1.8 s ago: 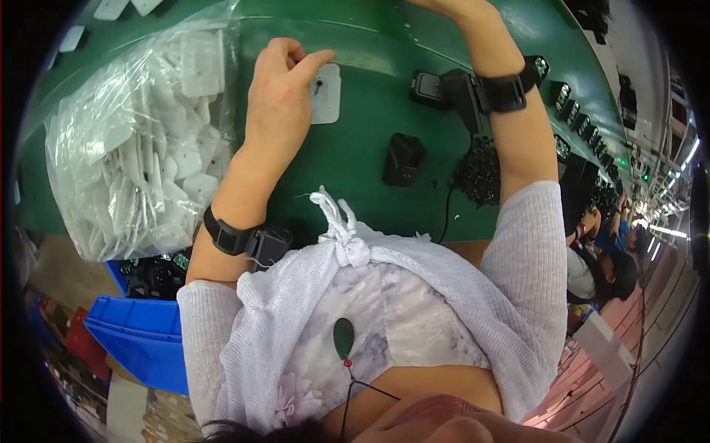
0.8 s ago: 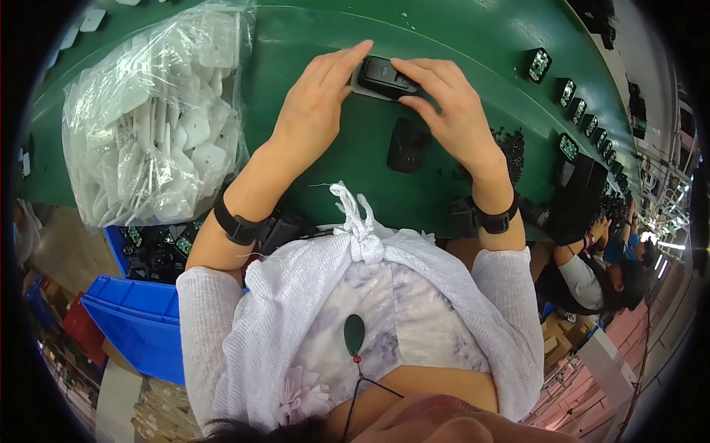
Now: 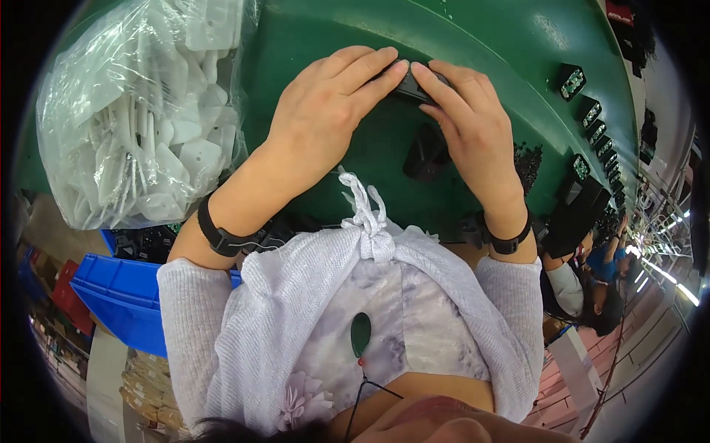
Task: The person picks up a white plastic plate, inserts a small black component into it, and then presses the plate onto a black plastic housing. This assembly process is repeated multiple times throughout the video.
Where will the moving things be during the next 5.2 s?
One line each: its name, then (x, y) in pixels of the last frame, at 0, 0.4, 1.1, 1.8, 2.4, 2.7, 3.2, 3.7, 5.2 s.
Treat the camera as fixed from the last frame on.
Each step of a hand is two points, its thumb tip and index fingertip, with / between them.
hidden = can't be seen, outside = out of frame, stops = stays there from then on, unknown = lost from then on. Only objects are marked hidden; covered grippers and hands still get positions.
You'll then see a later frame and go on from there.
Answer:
white plastic plate: hidden hidden (425, 58) outside hidden hidden hidden hidden hidden
black plastic housing: (415, 84) (426, 80) (420, 34) outside hidden hidden hidden hidden hidden
white plastic plate: hidden hidden hidden (185, 127) (191, 105) (358, 89) (430, 102) (419, 97) (420, 105)
small black component: hidden hidden hidden hidden hidden hidden hidden (489, 157) (425, 97)
left hand: (350, 94)/(402, 65) (382, 83)/(405, 52) (416, 76)/(401, 61) (196, 130)/(170, 115) (199, 112)/(191, 89) (320, 102)/(322, 67) (407, 95)/(426, 88) (398, 92)/(416, 84) (416, 102)/(421, 90)
right hand: (431, 105)/(417, 66) (438, 86)/(424, 48) (435, 61)/(440, 26) outside (523, 123)/(527, 116) (453, 180)/(467, 168) (491, 171)/(502, 160) (496, 161)/(505, 159) (432, 102)/(440, 98)

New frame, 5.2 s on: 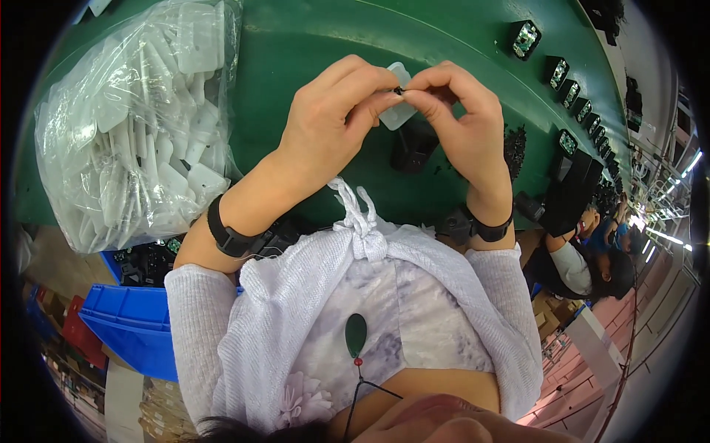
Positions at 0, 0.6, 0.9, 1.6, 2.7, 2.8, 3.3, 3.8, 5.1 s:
black plastic housing: (413, 146) (413, 146) (413, 146) (413, 146) (372, 90) (372, 91) (374, 93) (384, 58) hidden
white plastic plate: (394, 97) (397, 73) (399, 70) (407, 76) (375, 109) (377, 107) (384, 96) (392, 84) hidden
small black component: (399, 91) (390, 83) (391, 80) (396, 74) hidden hidden hidden hidden hidden
left hand: (391, 97)/(394, 85) (386, 89)/(388, 82) (389, 87)/(388, 82) (381, 75)/(389, 71) (304, 89)/(333, 46) (300, 95)/(337, 55) (323, 112)/(363, 76) (373, 95)/(362, 74) (175, 131)/(164, 128)
right hand: (406, 95)/(413, 90) (402, 88)/(408, 88) (396, 83)/(404, 83) (406, 80)/(414, 70) (392, 100)/(380, 69) (390, 104)/(378, 75) (387, 110)/(374, 80) (408, 81)/(401, 40) (462, 4)/outside

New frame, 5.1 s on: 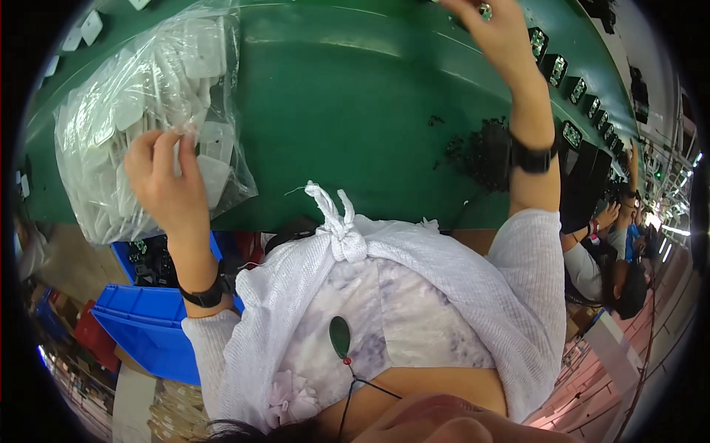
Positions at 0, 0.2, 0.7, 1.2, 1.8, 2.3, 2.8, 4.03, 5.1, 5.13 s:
white plastic plate: (180, 150) (194, 137) (379, 97) (372, 91) (375, 85) (378, 83) (385, 100) (363, 83) hidden hidden
small black component: hidden hidden (428, 98) (379, 91) (376, 92) hidden hidden (364, 81) hidden hidden
black plastic housing: hidden (467, 10) (467, 10) (467, 10) (467, 10) (467, 10) (467, 10) (448, 49) (368, 86) (369, 86)
left hand: (183, 141)/(173, 138) (179, 148)/(167, 135) (366, 96)/(382, 83) (364, 96)/(370, 89) (361, 95)/(363, 62) (367, 93)/(363, 92) (372, 101)/(371, 96) (340, 93)/(357, 62) (326, 108)/(350, 71) (328, 108)/(351, 70)
right hand: outside (444, 100)/(443, 84) (429, 103)/(431, 94) (384, 98)/(386, 81) (386, 103)/(390, 98) (379, 100)/(385, 97) (382, 109)/(398, 98) (453, 56)/(459, 34) (382, 97)/(363, 73) (382, 97)/(363, 73)

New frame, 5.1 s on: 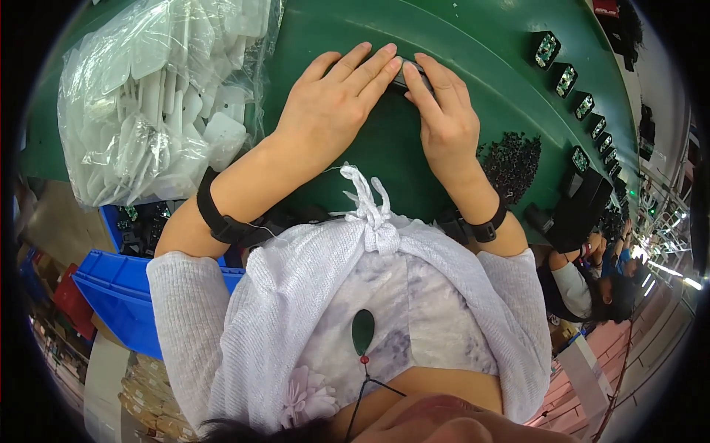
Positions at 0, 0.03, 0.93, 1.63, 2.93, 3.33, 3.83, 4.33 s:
white plastic plate: hidden hidden (456, 55) (491, 0) hidden hidden hidden hidden
black plastic housing: (408, 80) (410, 80) (455, 27) hidden hidden hidden hidden hidden
white plastic plate: hidden hidden hidden (235, 102) (351, 94) (407, 101) (406, 92) (420, 84)
left hand: (360, 93)/(393, 60) (361, 93)/(394, 60) (377, 104)/(368, 74) (240, 151)/(227, 106) (344, 107)/(341, 88) (408, 103)/(415, 91) (403, 93)/(410, 83) (410, 97)/(408, 95)
right hand: (415, 93)/(405, 65) (416, 94)/(406, 65) (455, 53)/(464, 18) outside (456, 115)/(457, 99) (427, 101)/(430, 98) (423, 99)/(426, 91) (420, 97)/(426, 97)

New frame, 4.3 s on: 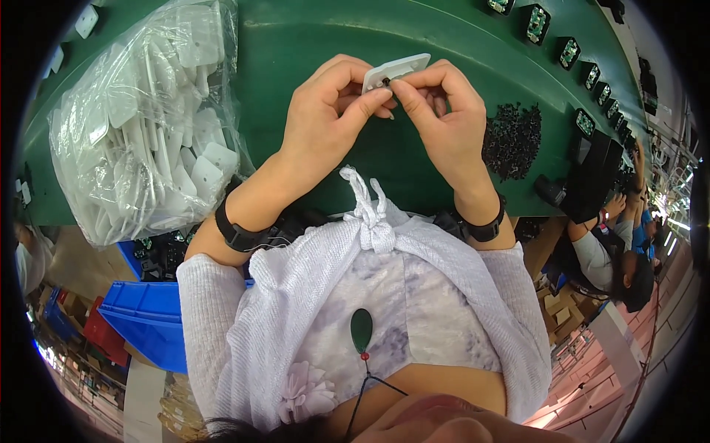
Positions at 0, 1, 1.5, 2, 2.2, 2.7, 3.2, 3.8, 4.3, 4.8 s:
white plastic plate: (395, 72) (394, 86) (349, 74) (377, 76) (379, 78) hidden hidden (398, 73) outside hidden
small black component: (386, 81) (385, 86) (346, 66) (381, 75) (383, 76) hidden hidden hidden hidden hidden
black plastic housing: (499, 4) (499, 4) outside (463, 50) (458, 48) (368, 87) (379, 79) (370, 48) hidden hidden
white plastic plate: hidden hidden hidden hidden hidden hidden hidden hidden (208, 166) (202, 149)
left hand: (383, 88)/(381, 86) (379, 89)/(377, 92) (343, 39)/(339, 38) (353, 92)/(365, 47) (347, 88)/(371, 50) (318, 90)/(364, 59) (338, 106)/(370, 65) (373, 97)/(364, 76) (199, 180)/(183, 161) (184, 156)/(181, 131)
right hand: (395, 86)/(402, 85) (391, 95)/(399, 82) outside (471, 63)/(479, 32) (464, 67)/(473, 38) (395, 98)/(385, 64) (400, 99)/(385, 65) (396, 80)/(401, 29) outside (483, 39)/(483, 20)

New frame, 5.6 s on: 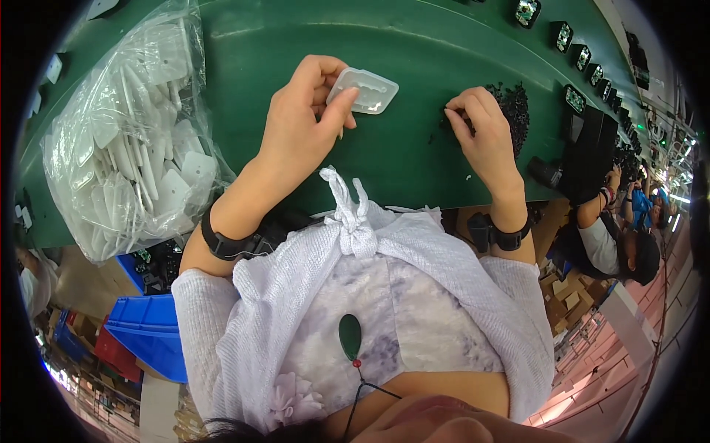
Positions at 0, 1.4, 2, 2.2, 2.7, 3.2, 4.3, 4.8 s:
white plastic plate: (364, 91) (365, 76) (361, 66) (362, 72) (371, 68) (312, 75) hidden hidden
small black component: (446, 109) (356, 81) (356, 75) (360, 77) (359, 66) hidden hidden hidden
black plastic housing: outside outside outside outside outside outside (319, 72) (331, 63)
left hand: (352, 92)/(343, 75) (350, 85)/(350, 68) (355, 81)/(349, 78) (353, 78)/(348, 77) (336, 64)/(347, 59) (325, 54)/(298, 37) (289, 87)/(331, 52) (322, 66)/(326, 35)
right hand: (454, 110)/(456, 105) (370, 89)/(375, 82) (364, 80)/(371, 70) (376, 73)/(393, 55) (372, 72)/(380, 57) outside (366, 80)/(346, 44) (367, 60)/(358, 22)

